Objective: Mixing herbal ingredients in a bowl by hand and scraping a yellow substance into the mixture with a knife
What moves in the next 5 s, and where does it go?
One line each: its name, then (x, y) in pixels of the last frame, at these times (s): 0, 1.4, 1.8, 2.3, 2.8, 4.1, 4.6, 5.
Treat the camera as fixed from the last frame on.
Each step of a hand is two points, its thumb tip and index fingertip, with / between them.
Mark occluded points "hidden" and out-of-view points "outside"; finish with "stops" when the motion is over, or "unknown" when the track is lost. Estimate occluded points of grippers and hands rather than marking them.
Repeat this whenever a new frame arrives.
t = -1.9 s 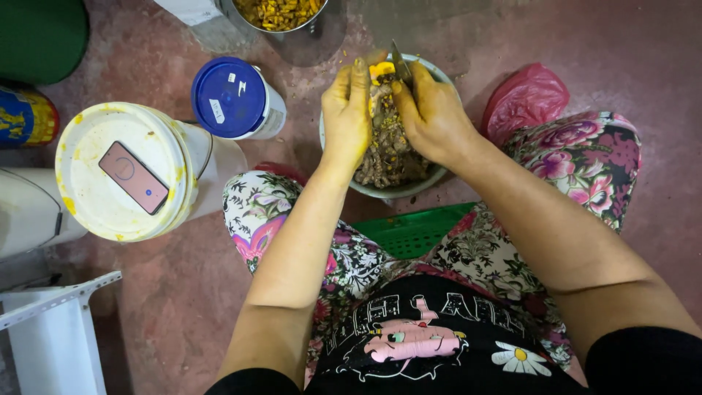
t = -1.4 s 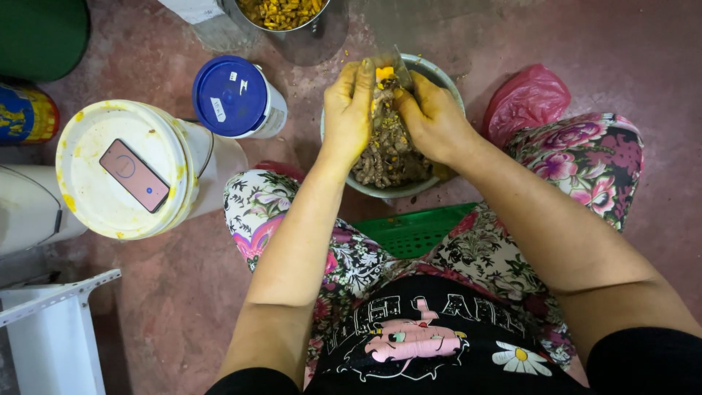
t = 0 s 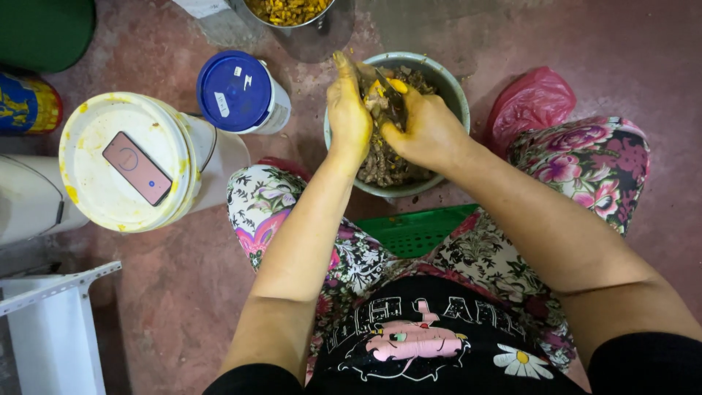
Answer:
kitchen knife with wooden handle: (396, 105) (402, 101) (414, 107) (403, 96) (401, 100) (400, 105) (401, 106) (426, 94)
branched yellow turmeric root: (386, 88) (376, 86) (374, 92) (380, 82) (377, 83) (381, 83) (378, 87) (367, 89)
left hand: (337, 57)/(378, 76) (333, 55)/(386, 69) (330, 54)/(389, 78) (339, 62)/(384, 73) (333, 65)/(380, 73) (341, 69)/(381, 73) (333, 67)/(382, 75) (309, 45)/(384, 73)
right hand: (388, 123)/(396, 99) (385, 107)/(410, 101) (389, 115)/(418, 109) (385, 105)/(406, 87) (384, 108)/(406, 95) (389, 112)/(405, 98) (381, 110)/(411, 105) (415, 97)/(417, 88)

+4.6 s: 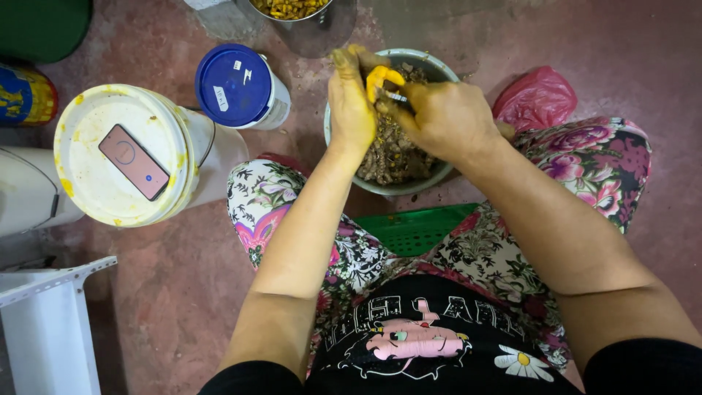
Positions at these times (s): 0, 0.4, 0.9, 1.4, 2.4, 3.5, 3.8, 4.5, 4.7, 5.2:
kitchen knife with wooden handle: (404, 100) (431, 88) (436, 99) (430, 97) (432, 102) (410, 102) (413, 89) (420, 99) (413, 96) (403, 104)
branched yellow turmeric root: (383, 79) (371, 81) (380, 102) (380, 101) (378, 98) (391, 78) (388, 82) (375, 72) (378, 68) (381, 82)
left hand: (338, 57)/(386, 68) (314, 34)/(389, 65) (351, 34)/(394, 92) (349, 34)/(392, 92) (341, 35)/(389, 89) (361, 54)/(391, 68) (356, 66)/(387, 72) (321, 51)/(376, 57) (320, 46)/(378, 55) (329, 36)/(393, 69)
right hand: (384, 104)/(414, 100) (419, 91)/(421, 82) (386, 119)/(418, 92) (381, 121)/(422, 93) (386, 118)/(418, 97) (392, 101)/(412, 97) (390, 100)/(419, 93) (391, 94)/(426, 93) (384, 109)/(409, 101) (383, 104)/(403, 90)

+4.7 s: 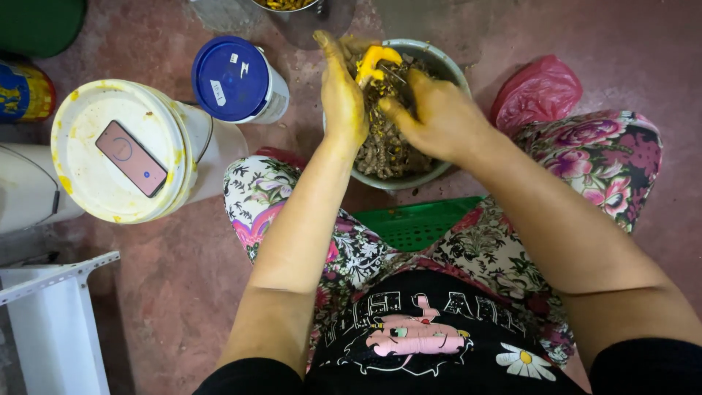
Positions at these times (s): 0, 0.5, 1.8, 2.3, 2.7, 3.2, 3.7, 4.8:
kitchen knife with wooden handle: (412, 90) (402, 98) (407, 98) (411, 97) (408, 97) (417, 98) (414, 82) (409, 112)
branched yellow turmeric root: (376, 61) (379, 76) (375, 74) (373, 64) (370, 70) (371, 66) (357, 54) (387, 86)
left hand: (316, 39)/(376, 47) (324, 29)/(391, 62) (323, 28)/(383, 60) (314, 38)/(376, 50) (311, 28)/(377, 56) (314, 36)/(375, 54) (298, 33)/(358, 38) (348, 30)/(400, 73)
right hand: (382, 103)/(409, 95) (381, 99)/(402, 83) (386, 96)/(400, 82) (401, 93)/(406, 81) (387, 96)/(401, 89) (404, 93)/(404, 82) (396, 87)/(409, 87) (390, 138)/(392, 139)

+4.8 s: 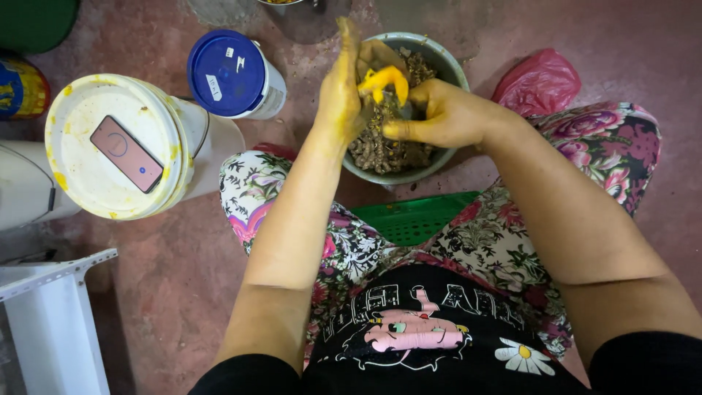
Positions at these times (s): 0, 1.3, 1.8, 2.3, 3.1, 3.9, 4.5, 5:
kitchen knife with wooden handle: (406, 108) (402, 79) (404, 78) (405, 79) (403, 80) (397, 83) stops
branched yellow turmeric root: (383, 81) (391, 58) (386, 57) (389, 60) (388, 61) (373, 52) (374, 53) (380, 54)
left hand: (343, 24)/(396, 68) (370, 35)/(388, 42) (359, 31)/(383, 39) (364, 33)/(387, 39) (362, 35)/(388, 43) (340, 33)/(382, 27) (339, 32)/(387, 29) (347, 33)/(397, 33)
right hand: (387, 134)/(388, 135) (382, 83)/(396, 102) (380, 85)/(381, 70) (386, 85)/(389, 94) (382, 83)/(382, 75) (380, 88)/(388, 55) (378, 88)/(386, 62) (379, 85)/(380, 69)

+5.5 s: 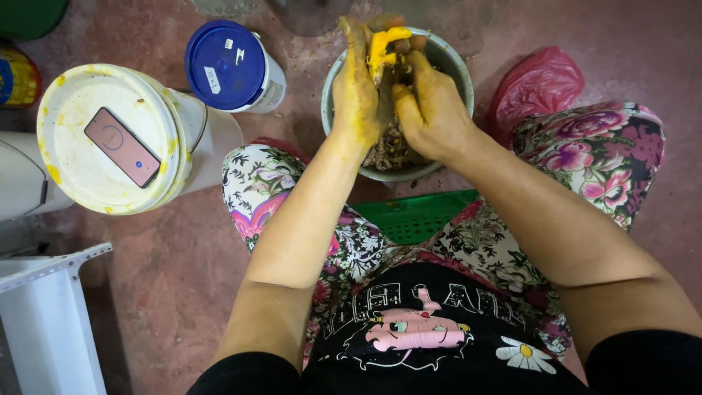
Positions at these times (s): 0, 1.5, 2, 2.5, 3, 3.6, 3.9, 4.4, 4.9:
kitchen knife with wooden handle: (399, 79) (400, 76) (392, 86) (394, 108) (405, 74) (413, 69) (421, 77) (431, 82) (408, 80)
left hand: (341, 23)/(398, 22) (348, 25)/(405, 26) (335, 27)/(398, 27) (319, 29)/(387, 36) (337, 26)/(403, 24) (392, 35)/(404, 12) (391, 38)/(396, 20) (390, 35)/(394, 20) (363, 24)/(377, 11)
right hand: (400, 86)/(397, 70) (394, 81)/(391, 66) (385, 107)/(387, 91) (384, 119)/(395, 114) (401, 83)/(405, 76) (391, 89)/(412, 52) (387, 93)/(418, 59) (384, 91)/(415, 64) (391, 92)/(407, 65)

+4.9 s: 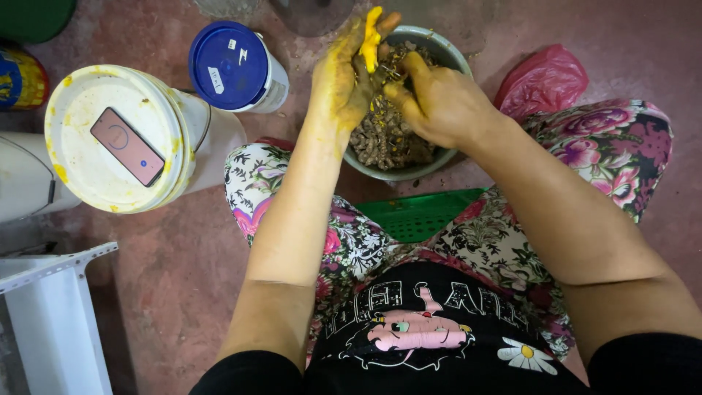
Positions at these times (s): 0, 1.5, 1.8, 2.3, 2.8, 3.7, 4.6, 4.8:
kitchen knife with wooden handle: (408, 79) (452, 92) (452, 99) (427, 69) (442, 88) (431, 98) (363, 88) (402, 72)
branched yellow turmeric root: (372, 38) (382, 56) (386, 62) (365, 50) (372, 53) hidden hidden hidden
left hand: (364, 23)/(377, 10) (378, 38)/(391, 34) (381, 44)/(398, 40) (367, 41)/(381, 35) (367, 32)/(371, 28) (445, 143)/(444, 142) (387, 110)/(379, 122) (419, 108)/(418, 107)
right hand: (391, 91)/(407, 64) (376, 96)/(405, 66) (382, 97)/(408, 94) (423, 63)/(425, 79) (417, 57)/(412, 61) (410, 58)/(427, 22) (416, 98)/(407, 66) (409, 58)/(404, 50)

